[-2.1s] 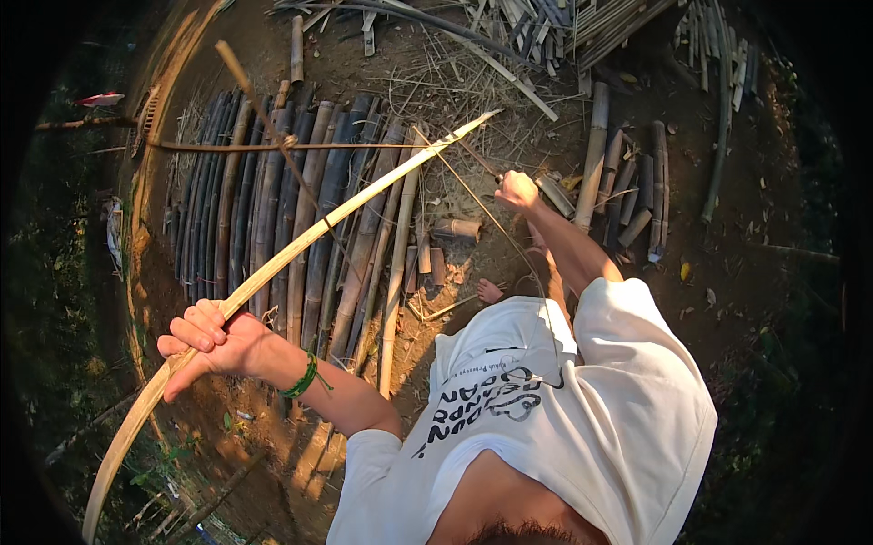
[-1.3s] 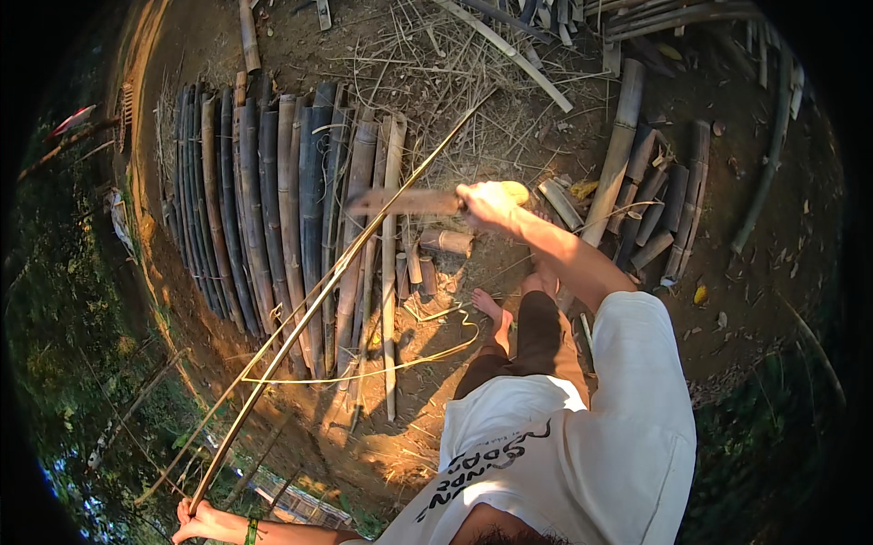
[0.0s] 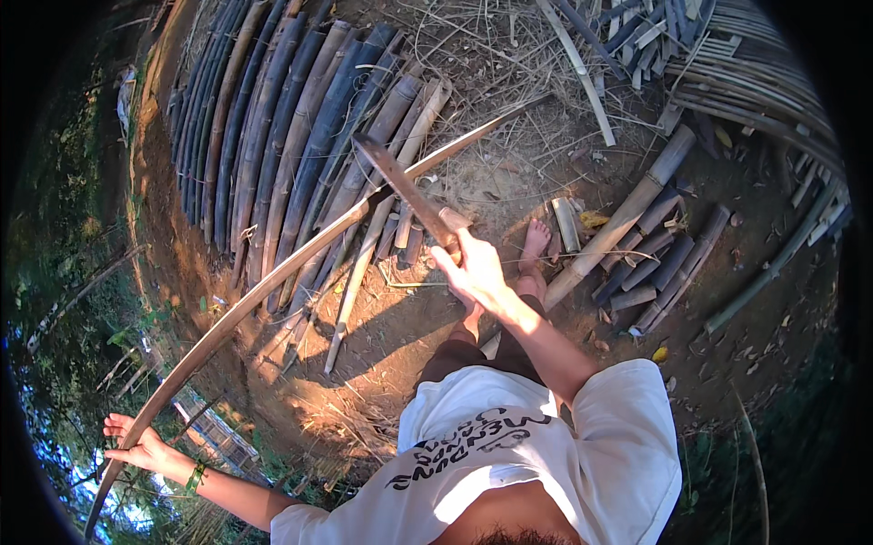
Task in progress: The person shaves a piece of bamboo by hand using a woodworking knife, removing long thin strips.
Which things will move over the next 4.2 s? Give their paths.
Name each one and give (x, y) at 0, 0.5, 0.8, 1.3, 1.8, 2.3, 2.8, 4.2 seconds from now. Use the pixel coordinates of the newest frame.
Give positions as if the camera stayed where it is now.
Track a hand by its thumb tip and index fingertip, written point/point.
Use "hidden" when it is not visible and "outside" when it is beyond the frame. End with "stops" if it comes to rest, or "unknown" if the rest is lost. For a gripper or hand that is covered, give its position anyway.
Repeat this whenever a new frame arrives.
long split bamboo slat: (273, 282) (239, 350) (239, 345) (280, 323) (298, 312) (300, 328) (297, 337) (375, 254)
broad knife with wooden handle: (420, 204) (371, 261) (364, 281) (419, 248) (474, 198) (381, 265) (378, 267) (536, 118)
left hand: (105, 452)/(108, 431) (142, 481)/(162, 469) (151, 487)/(162, 468) (164, 517)/(163, 489) (151, 514)/(155, 482) (151, 517)/(158, 501) (158, 529)/(164, 516) (133, 457)/(142, 453)
right hand: (434, 252)/(453, 243) (384, 308)/(412, 296) (388, 325)/(419, 314) (443, 277)/(474, 261) (490, 229)/(517, 239) (410, 310)/(445, 291) (412, 305)/(447, 281) (538, 132)/(552, 152)

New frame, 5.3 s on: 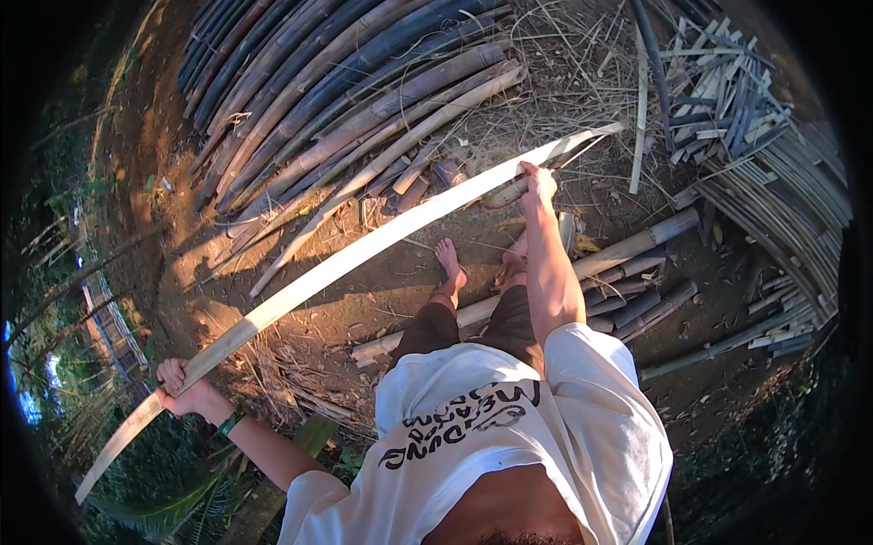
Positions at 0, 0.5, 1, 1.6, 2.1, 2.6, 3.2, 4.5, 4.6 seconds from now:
long split bamboo slat: (348, 259) (354, 309) (379, 273) (377, 200) (410, 196) (501, 201) (502, 153) (542, 180) (539, 180)
broad knife with wooden handle: (529, 177) (600, 217) (503, 228) (473, 292) hidden hidden hidden hidden hidden
left hand: (154, 389)/(162, 383) (279, 348)/(283, 342) (288, 315)/(295, 324) (326, 276)/(344, 279) (344, 292)/(337, 288) (386, 308)/(371, 302) (391, 268)/(369, 279) (383, 306)/(382, 322) (381, 310)/(382, 324)
right hand: (525, 158)/(527, 161) (573, 193)/(575, 192) (414, 237)/(440, 247) (390, 317)/(426, 314) (781, 438)/(799, 467) unknown

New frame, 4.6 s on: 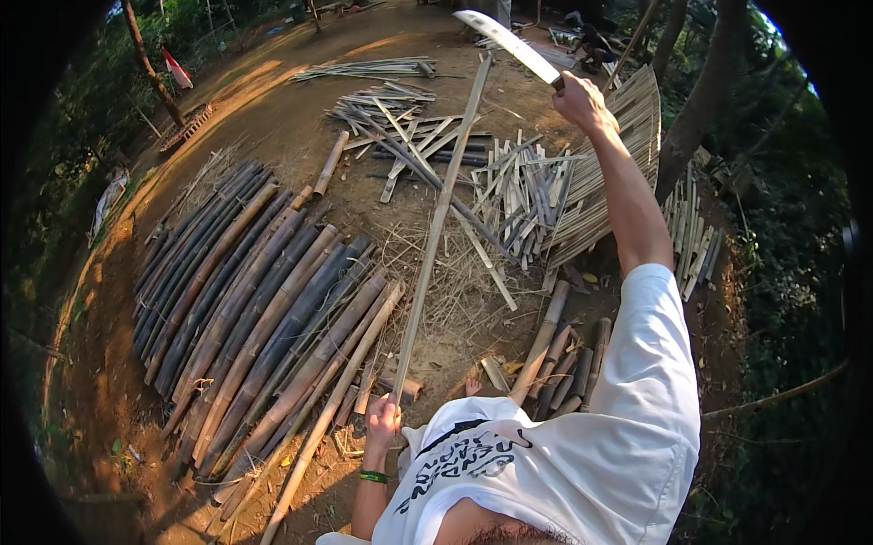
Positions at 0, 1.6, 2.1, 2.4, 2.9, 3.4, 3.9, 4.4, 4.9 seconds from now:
long split bamboo slat: (424, 279) (417, 312) (420, 297) (411, 284) (394, 277) (389, 278) (404, 253) (424, 220) (432, 243)
broad knife with wooden handle: (527, 56) (505, 155) (409, 356) (403, 333) (394, 309) (393, 321) (393, 297) (427, 249) (458, 198)
left hand: (388, 396)/(393, 414) (393, 390)/(398, 401) (394, 373)/(394, 363) (389, 348)/(390, 338) (372, 320)/(390, 329) (387, 336)/(389, 334) (383, 324)/(390, 322) (398, 331)/(406, 336) (412, 333)/(416, 343)
right hand: (561, 94)/(567, 86) (514, 214)/(525, 206) (454, 352)/(451, 334) (450, 328)/(448, 311) (443, 306)/(446, 290) (444, 308)/(440, 290) (445, 285)/(445, 270) (478, 225)/(480, 211) (503, 184)/(503, 174)

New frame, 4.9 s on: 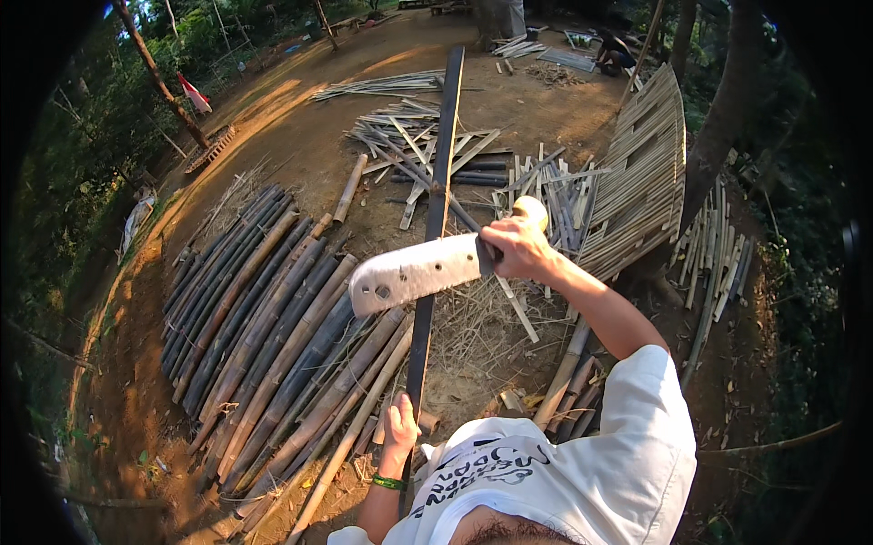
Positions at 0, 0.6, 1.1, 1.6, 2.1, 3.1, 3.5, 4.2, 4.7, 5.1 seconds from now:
long split bamboo slat: (426, 302) (436, 300) (432, 305) (437, 298) (425, 290) (434, 283) (404, 297) (417, 332) (387, 329) (413, 340)
broad knife with wooden handle: (443, 263) (520, 98) (416, 348) (443, 253) (434, 226) (504, 34) (501, 92) (470, 143) (456, 190) (444, 163)
left hand: (404, 397)/(411, 404) (433, 406)/(423, 395) (416, 396)/(430, 400) (419, 397)/(430, 396) (415, 386)/(431, 389) (417, 427)/(433, 429) (396, 423)/(410, 429) (417, 424)/(416, 429) (397, 417)/(376, 415) (421, 420)/(410, 424)
right hand: (494, 243)/(493, 232) (545, 149)/(549, 138) (468, 338)/(469, 321) (492, 272)/(494, 253) (485, 249)/(489, 231) (523, 68)/(529, 60) (511, 132)/(515, 127) (493, 192)/(500, 174) (489, 211)/(492, 216) (480, 178)/(484, 187)

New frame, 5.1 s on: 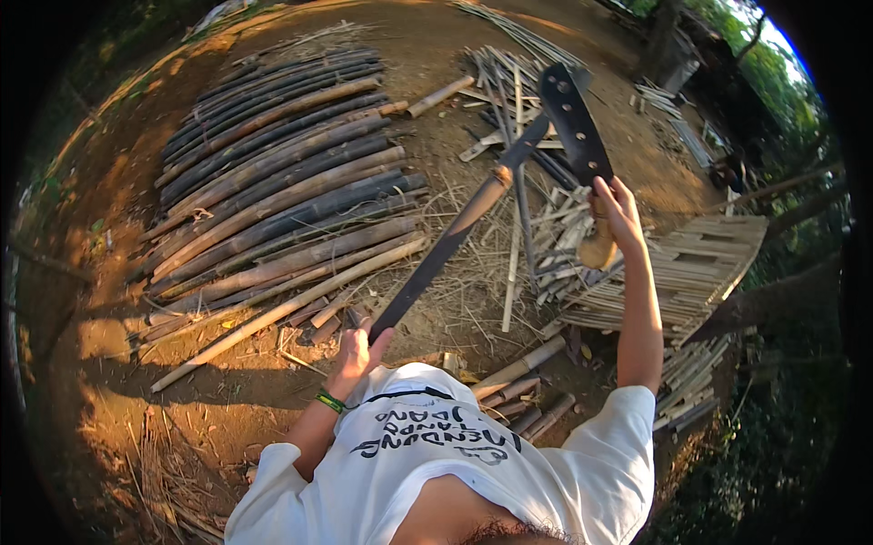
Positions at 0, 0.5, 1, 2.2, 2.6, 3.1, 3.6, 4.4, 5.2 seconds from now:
long split bamboo slat: (436, 259) (438, 271) (439, 257) (436, 250) (438, 243) (429, 245) (432, 244) (415, 266) (426, 236)
broad knife with wooden handle: (582, 143) (568, 170) (544, 178) (524, 177) (560, 149) (506, 194) (634, 130) (443, 248) (490, 180)
left hand: (392, 333)/(377, 330) (397, 333)/(382, 338) (397, 327)/(384, 330) (391, 322)/(382, 328) (393, 316)/(382, 327) (390, 310)/(377, 324) (386, 319)/(377, 332) (384, 323)/(378, 325) (392, 316)/(387, 319)
right hand: (601, 179)/(597, 188) (583, 184)/(583, 209) (564, 197)/(568, 221) (550, 191)/(557, 220) (565, 177)/(564, 204) (536, 211)/(545, 234) (633, 149)/(627, 167) (494, 252)/(496, 237) (541, 206)/(546, 198)

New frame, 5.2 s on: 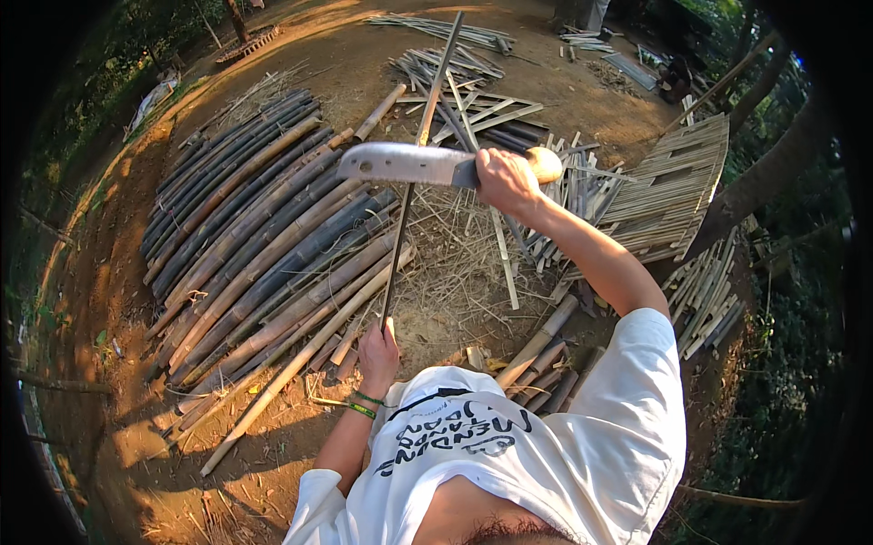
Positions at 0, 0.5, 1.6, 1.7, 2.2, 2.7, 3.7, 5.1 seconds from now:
long split bamboo slat: (400, 238) (403, 248) (378, 262) (380, 262) (396, 273) (371, 302) (335, 364) hidden
broad knife with wooden handle: (436, 166) (462, 117) (449, 180) (431, 197) (538, 77) (453, 202) (394, 216) (428, 251)
left hand: (394, 322)/(391, 326) (396, 339)/(391, 347) (363, 377)/(364, 382) (367, 377)/(361, 379) (376, 390)/(361, 392) (367, 359)/(351, 364) (337, 435)/(305, 445) unknown
right hand: (491, 171)/(493, 162) (500, 122)/(503, 116) (492, 190)/(494, 174) (478, 203)/(479, 183) (543, 109)/(554, 116) (420, 246)/(431, 246) (367, 234)/(374, 239) (410, 290)/(416, 298)

